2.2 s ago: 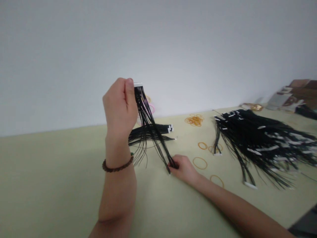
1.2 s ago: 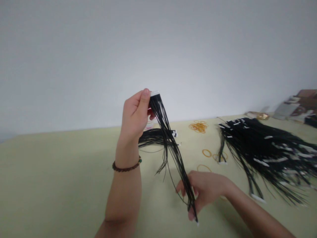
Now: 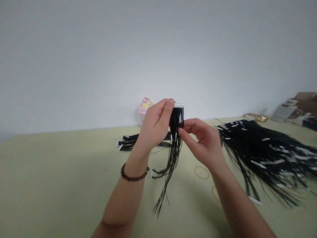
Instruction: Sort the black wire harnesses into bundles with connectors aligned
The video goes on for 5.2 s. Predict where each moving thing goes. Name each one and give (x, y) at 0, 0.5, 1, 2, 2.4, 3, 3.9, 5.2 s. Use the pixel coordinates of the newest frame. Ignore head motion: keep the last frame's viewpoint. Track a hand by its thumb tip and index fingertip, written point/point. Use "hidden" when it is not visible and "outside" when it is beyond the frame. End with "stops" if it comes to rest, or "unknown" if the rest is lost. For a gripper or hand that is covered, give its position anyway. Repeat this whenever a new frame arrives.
black wire harness with white connectors: (175, 144) (176, 143) (164, 135) (155, 137) (161, 139) (178, 141) (188, 147) (177, 146)
left hand: (176, 100)/(175, 117) (172, 98)/(175, 112) (144, 86)/(154, 101) (143, 93)/(147, 106) (149, 94)/(152, 105) (171, 100)/(172, 115) (176, 102)/(176, 121) (163, 99)/(164, 117)
right hand: (180, 131)/(180, 128) (175, 144)/(172, 137) (168, 165)/(163, 168) (169, 187)/(169, 182) (170, 184)/(170, 179) (186, 135)/(187, 135) (188, 120)/(190, 129) (181, 142)/(183, 140)

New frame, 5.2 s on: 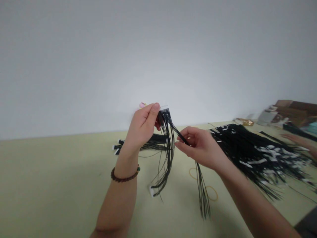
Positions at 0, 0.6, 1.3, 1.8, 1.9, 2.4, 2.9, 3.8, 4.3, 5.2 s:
black wire harness with white connectors: (172, 147) (175, 147) (170, 142) (167, 140) (166, 140) (155, 138) (168, 145) (193, 161) (179, 161) (191, 162)
left hand: (160, 105)/(160, 121) (160, 105)/(161, 120) (155, 102)/(158, 116) (150, 99)/(154, 112) (148, 98)/(153, 110) (139, 100)/(141, 112) (163, 112)/(160, 125) (193, 121)/(195, 128) (195, 121)/(194, 135) (199, 129)/(204, 135)
right hand: (175, 143)/(177, 141) (177, 137)/(173, 144) (170, 157)/(177, 152) (164, 171)/(166, 168) (163, 176)/(165, 171) (177, 161)/(181, 163) (179, 151)/(177, 151) (196, 134)/(200, 139) (193, 140)/(192, 135) (189, 139)/(190, 142)

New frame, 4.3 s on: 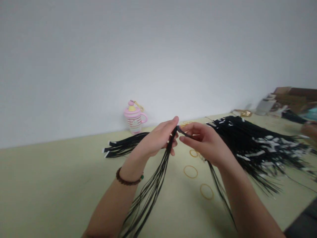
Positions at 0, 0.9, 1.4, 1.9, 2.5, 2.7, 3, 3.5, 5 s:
black wire harness with white connectors: (164, 164) (177, 164) (172, 156) (168, 156) (160, 154) (159, 159) (160, 154) (161, 162) (160, 162)
left hand: (181, 117)/(181, 133) (185, 126)/(191, 133) (179, 124)/(184, 116) (180, 123)/(187, 117) (173, 119)/(188, 123) (173, 120)/(186, 125) (172, 129)/(180, 129) (173, 133)/(184, 123) (176, 127)/(183, 127)
right hand: (180, 139)/(180, 134) (177, 138)/(178, 141) (192, 127)/(196, 124) (175, 139)/(165, 146) (168, 132)/(168, 143) (169, 131)/(164, 139) (169, 131)/(166, 135) (165, 140)/(162, 144) (163, 142)/(166, 147)

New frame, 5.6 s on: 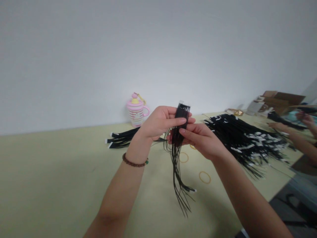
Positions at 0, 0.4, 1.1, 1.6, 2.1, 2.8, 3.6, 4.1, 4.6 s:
black wire harness with white connectors: (176, 147) (177, 145) (176, 145) (179, 140) (179, 141) (180, 137) stops
left hand: (190, 120)/(193, 116) (190, 119)/(193, 114) (189, 119)/(193, 115) (187, 122)/(191, 106) (187, 123)/(190, 104) (186, 124)/(187, 100) (187, 128)/(187, 101) (187, 129)/(188, 102) (189, 125)/(192, 103)
right hand: (180, 130)/(171, 135) (179, 131)/(172, 132) (176, 134)/(171, 134) (176, 138)/(170, 138) (177, 138)/(170, 140) (178, 137)/(172, 140) (179, 137)/(177, 140) (181, 137)/(178, 140) (179, 142)/(173, 143)

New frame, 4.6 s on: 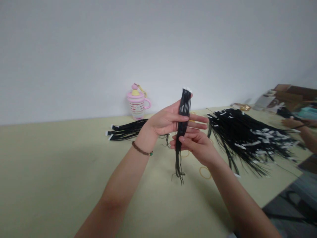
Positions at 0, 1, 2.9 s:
black wire harness with white connectors: (180, 134) (173, 141) (152, 137)
left hand: (192, 121)/(196, 96) (174, 98)/(181, 101) (135, 89)/(141, 92)
right hand: (180, 138)/(174, 139) (175, 174)/(180, 178) (186, 190)/(178, 183)

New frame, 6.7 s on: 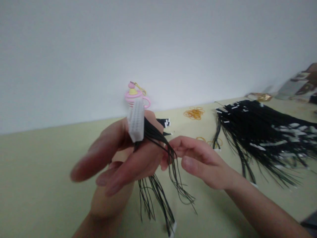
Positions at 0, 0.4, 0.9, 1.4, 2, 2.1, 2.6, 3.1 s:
black wire harness with white connectors: (158, 165) (174, 179) (161, 179) (163, 169) (161, 150) (162, 157) (172, 152) (159, 158)
left hand: (98, 182)/(120, 172) (171, 159)/(176, 154) (162, 141)/(178, 129) (161, 121)/(163, 118) (154, 91)/(162, 92) (160, 97)/(165, 94) (165, 103)/(172, 100) (148, 109)/(163, 106)
right hand: (182, 164)/(167, 154) (177, 145)/(172, 159) (161, 144)/(160, 140) (160, 152)/(152, 153) (181, 180)/(163, 194) (186, 182)/(166, 194) (188, 177)/(185, 184) (166, 150)/(169, 149)

